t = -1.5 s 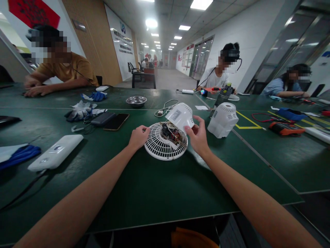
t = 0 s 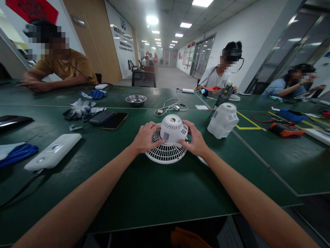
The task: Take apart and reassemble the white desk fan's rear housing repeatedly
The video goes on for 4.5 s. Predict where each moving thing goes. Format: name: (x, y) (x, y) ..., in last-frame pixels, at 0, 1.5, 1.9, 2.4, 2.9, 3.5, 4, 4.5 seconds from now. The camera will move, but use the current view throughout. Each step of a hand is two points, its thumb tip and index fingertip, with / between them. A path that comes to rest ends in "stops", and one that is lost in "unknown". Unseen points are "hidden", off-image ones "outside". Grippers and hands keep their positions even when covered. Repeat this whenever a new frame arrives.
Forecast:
white round fan grille with motor: (166, 145) (165, 147) (165, 147) (164, 154) (164, 154) (168, 148) stops
left hand: (165, 141)/(162, 130) (166, 143)/(164, 130) (166, 142)/(164, 129) (166, 146)/(164, 134) (167, 147)/(167, 131) (165, 140)/(166, 121) (169, 152)/(165, 118) (168, 151)/(166, 121)
right hand: (179, 141)/(182, 121) (175, 141)/(178, 118) (174, 141)/(177, 118) (176, 147)/(176, 122) (175, 147)/(176, 123) (177, 146)/(182, 120) (179, 150)/(176, 124) (180, 150)/(176, 125)

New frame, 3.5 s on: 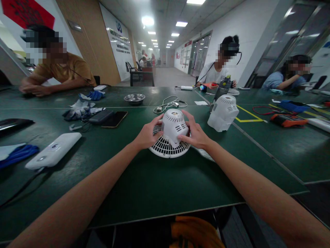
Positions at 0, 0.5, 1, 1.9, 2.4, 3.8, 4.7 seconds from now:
white round fan grille with motor: (169, 141) (168, 142) (168, 141) (167, 141) (167, 141) (167, 123) (169, 127)
left hand: (165, 133)/(165, 115) (170, 145)/(163, 110) (168, 144)/(164, 113) (167, 143)/(164, 114) (165, 149)/(164, 113) (149, 118)/(152, 118) (157, 124)/(154, 124)
right hand: (177, 138)/(181, 112) (179, 141)/(175, 116) (180, 143)/(175, 117) (178, 143)/(173, 117) (178, 143)/(173, 117) (182, 123)/(177, 121) unknown

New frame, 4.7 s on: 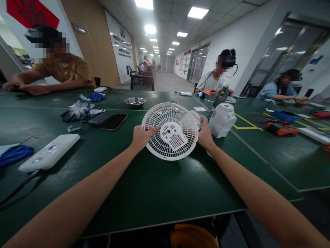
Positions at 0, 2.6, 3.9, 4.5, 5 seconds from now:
white vented rear motor housing: hidden (227, 109) (229, 108) (228, 106) (213, 107)

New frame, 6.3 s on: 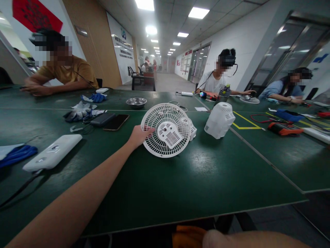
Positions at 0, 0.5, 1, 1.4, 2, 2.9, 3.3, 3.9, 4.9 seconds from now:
white round fan grille with motor: (166, 130) (165, 130) (165, 130) (166, 130) (165, 129) (165, 139) stops
white vented rear motor housing: (191, 130) (191, 130) (191, 130) (191, 130) (191, 130) (190, 125) stops
left hand: (154, 129)/(152, 129) (154, 130)/(153, 129) (155, 129)/(153, 129) (154, 130)/(153, 129) (151, 123)/(152, 126) (152, 128)/(154, 128) stops

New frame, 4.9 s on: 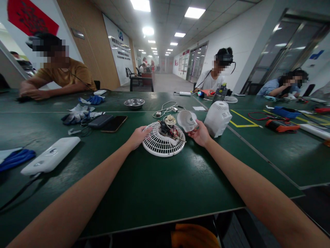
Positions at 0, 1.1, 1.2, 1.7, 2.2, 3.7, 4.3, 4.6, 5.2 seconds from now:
white round fan grille with motor: (164, 139) (164, 140) (164, 140) (164, 140) (164, 142) (163, 147) (164, 144) stops
white vented rear motor housing: (187, 121) (172, 120) (170, 122) (169, 124) (169, 127) (168, 130) (167, 131) stops
left hand: (153, 128)/(152, 128) (153, 127)/(153, 128) (153, 128)/(153, 128) (153, 128)/(150, 125) (160, 135)/(159, 127) (163, 141)/(161, 130) (160, 138)/(159, 120) (165, 148)/(159, 116) (165, 147)/(162, 119)
right hand: (196, 120)/(191, 123) (177, 129)/(185, 112) (174, 132)/(180, 114) (172, 137)/(177, 115) (173, 139)/(177, 117) (172, 140)/(173, 118) (172, 143)/(173, 120) (176, 144)/(173, 120) (177, 146)/(172, 122)

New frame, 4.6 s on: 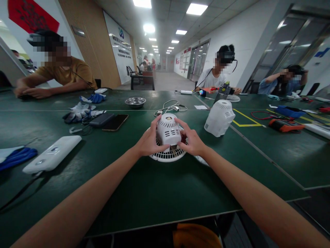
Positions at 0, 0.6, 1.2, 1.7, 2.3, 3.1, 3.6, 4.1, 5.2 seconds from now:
white round fan grille with motor: (167, 145) (167, 145) (167, 145) (168, 144) (165, 142) (168, 130) (166, 130) (167, 132) (162, 130)
white vented rear motor housing: (169, 130) (169, 132) (169, 132) (171, 130) (173, 127) (183, 116) (178, 131) (186, 128) (197, 127)
left hand: (167, 147)/(161, 115) (167, 147)/(164, 119) (166, 148)/(165, 120) (167, 142)/(160, 116) (149, 124)/(150, 134) (144, 119)/(147, 120) (156, 127)/(154, 129) (158, 129)/(155, 130) (153, 128)/(151, 129)
right hand: (178, 144)/(175, 119) (179, 146)/(174, 122) (179, 147)/(173, 122) (183, 141)/(178, 118) (176, 142)/(178, 116) (185, 125)/(193, 112) (181, 129)/(174, 133) (183, 128)/(188, 120) (211, 125)/(226, 117)

